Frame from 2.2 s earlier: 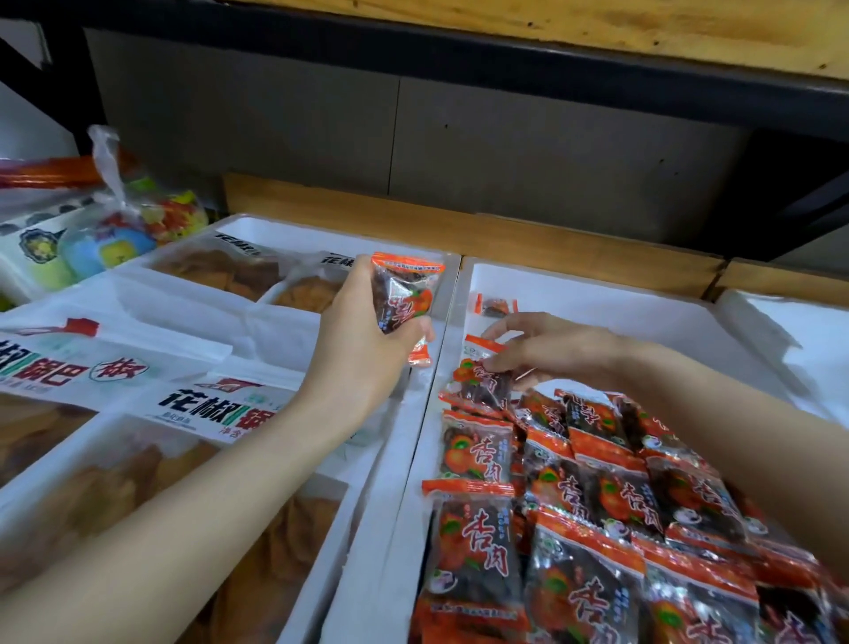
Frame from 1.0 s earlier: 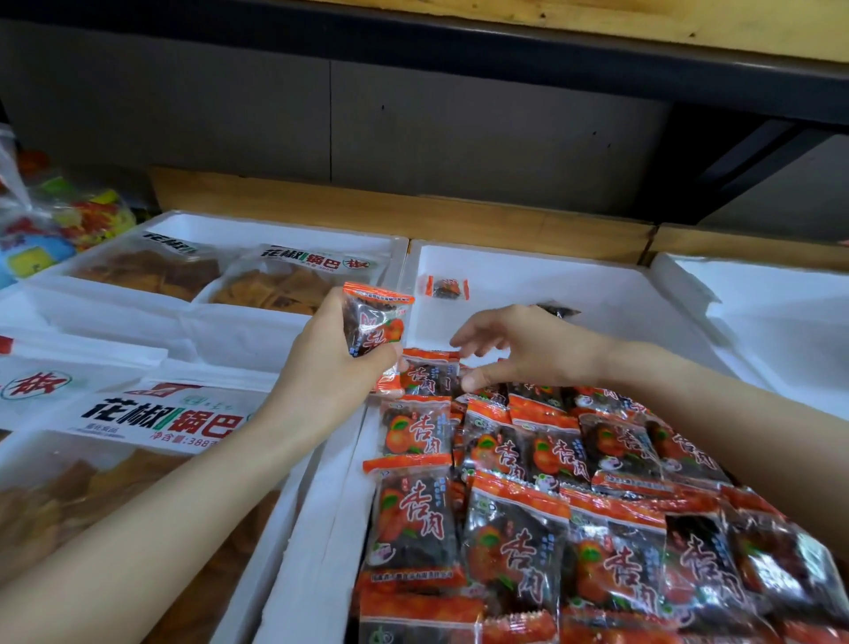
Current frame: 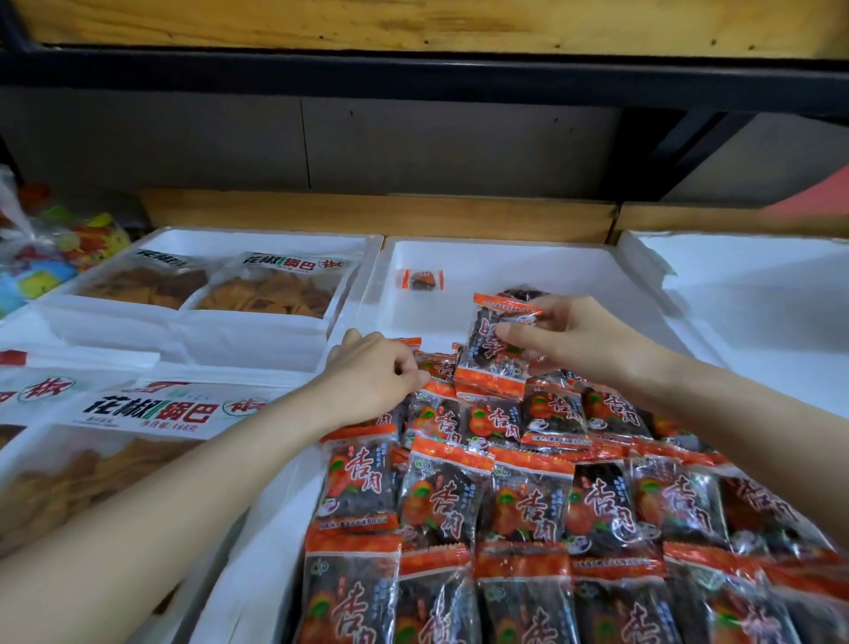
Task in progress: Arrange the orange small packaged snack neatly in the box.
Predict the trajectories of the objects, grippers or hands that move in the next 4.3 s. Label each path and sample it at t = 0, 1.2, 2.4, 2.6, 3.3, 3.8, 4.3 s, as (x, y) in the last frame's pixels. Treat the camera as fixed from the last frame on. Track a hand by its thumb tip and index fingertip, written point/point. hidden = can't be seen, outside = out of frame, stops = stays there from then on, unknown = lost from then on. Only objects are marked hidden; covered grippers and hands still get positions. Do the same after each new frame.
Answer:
orange-edged apricot snack packet: (497, 345) (602, 341) (607, 340) (603, 339) (592, 357) (580, 371) (580, 371)
orange-edged apricot snack packet: (422, 279) (422, 279) (422, 279) (422, 279) (422, 279) (422, 279) (457, 292)
left hand: (432, 367)/(412, 391) (564, 356)/(540, 318) (626, 407)/(599, 384) (629, 405)/(605, 384) (623, 389)/(614, 379) (458, 279)/(452, 275) (456, 299)/(451, 290)
right hand: (493, 322)/(497, 326) (601, 313)/(607, 322) (611, 319)/(614, 314) (609, 318)/(611, 313) (577, 335)/(563, 319) (521, 298)/(520, 270) (521, 304)/(515, 289)

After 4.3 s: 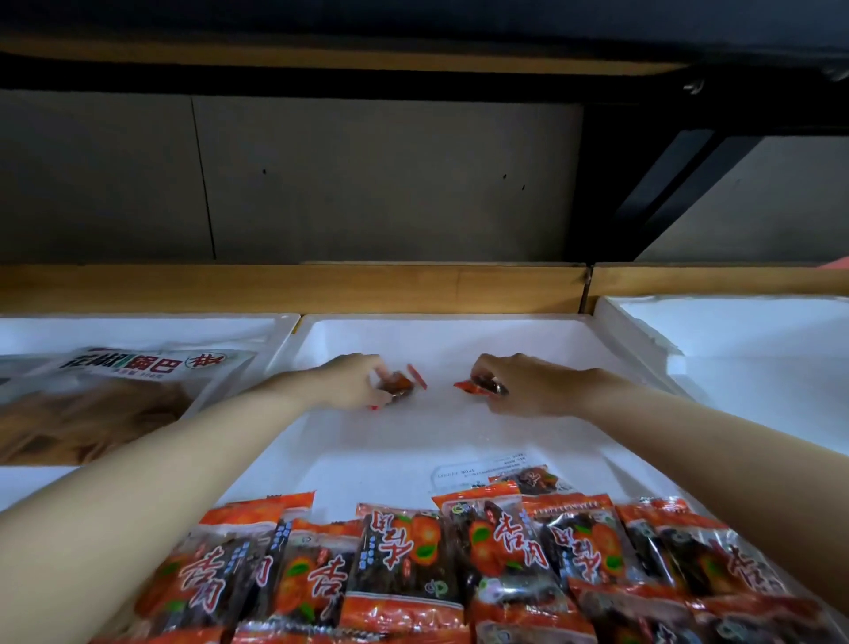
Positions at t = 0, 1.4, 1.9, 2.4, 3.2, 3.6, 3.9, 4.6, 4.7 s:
orange-edged apricot snack packet: (397, 385) (418, 363) (412, 369) (550, 388) hidden hidden hidden hidden hidden
orange-edged apricot snack packet: (483, 384) (452, 365) (442, 369) (524, 383) (641, 466) (559, 484) (547, 530) (761, 488) (801, 439)
orange-edged apricot snack packet: (528, 481) (528, 481) (529, 436) (660, 406) (821, 433) outside outside outside outside
left hand: (394, 396)/(388, 383) (462, 365)/(459, 363) (454, 368)/(446, 363) (549, 387)/(510, 367) (687, 469)/(638, 418) (623, 496)/(574, 423) (608, 536)/(571, 463) (649, 525)/(603, 474) (599, 501)/(560, 455)
right hand: (481, 401)/(472, 378) (523, 432)/(540, 453) (514, 417)/(522, 427) (649, 395)/(632, 390) (780, 434)/(715, 423) (672, 534)/(675, 572) (627, 573)/(583, 543) (754, 437)/(746, 419) (777, 399)/(832, 403)

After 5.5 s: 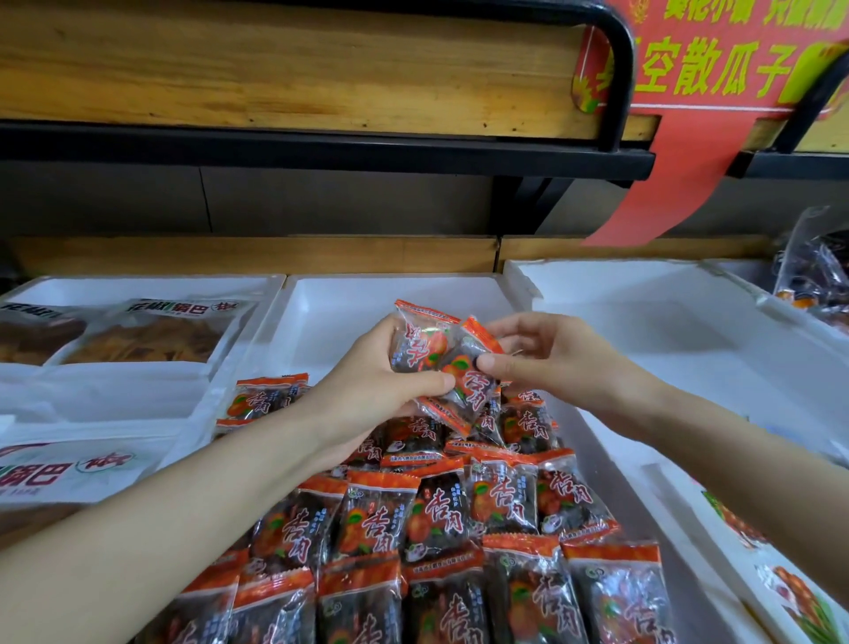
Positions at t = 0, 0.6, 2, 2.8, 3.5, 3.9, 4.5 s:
orange-edged apricot snack packet: (421, 345) (377, 324) (442, 362) (526, 364) (496, 379) stops
orange-edged apricot snack packet: (467, 376) (473, 343) hidden hidden hidden hidden hidden
left hand: (456, 378)/(450, 330) (396, 312)/(401, 304) (457, 369)/(439, 341) (491, 375)/(489, 363) (488, 388)/(489, 378) (486, 391)/(486, 387) (487, 393)/(484, 390)
right hand: (475, 365)/(469, 346) (475, 328)/(479, 340) (437, 326)/(438, 343) (517, 347)/(522, 363) (501, 372)/(501, 384) (513, 355)/(501, 390) (522, 351)/(507, 392)

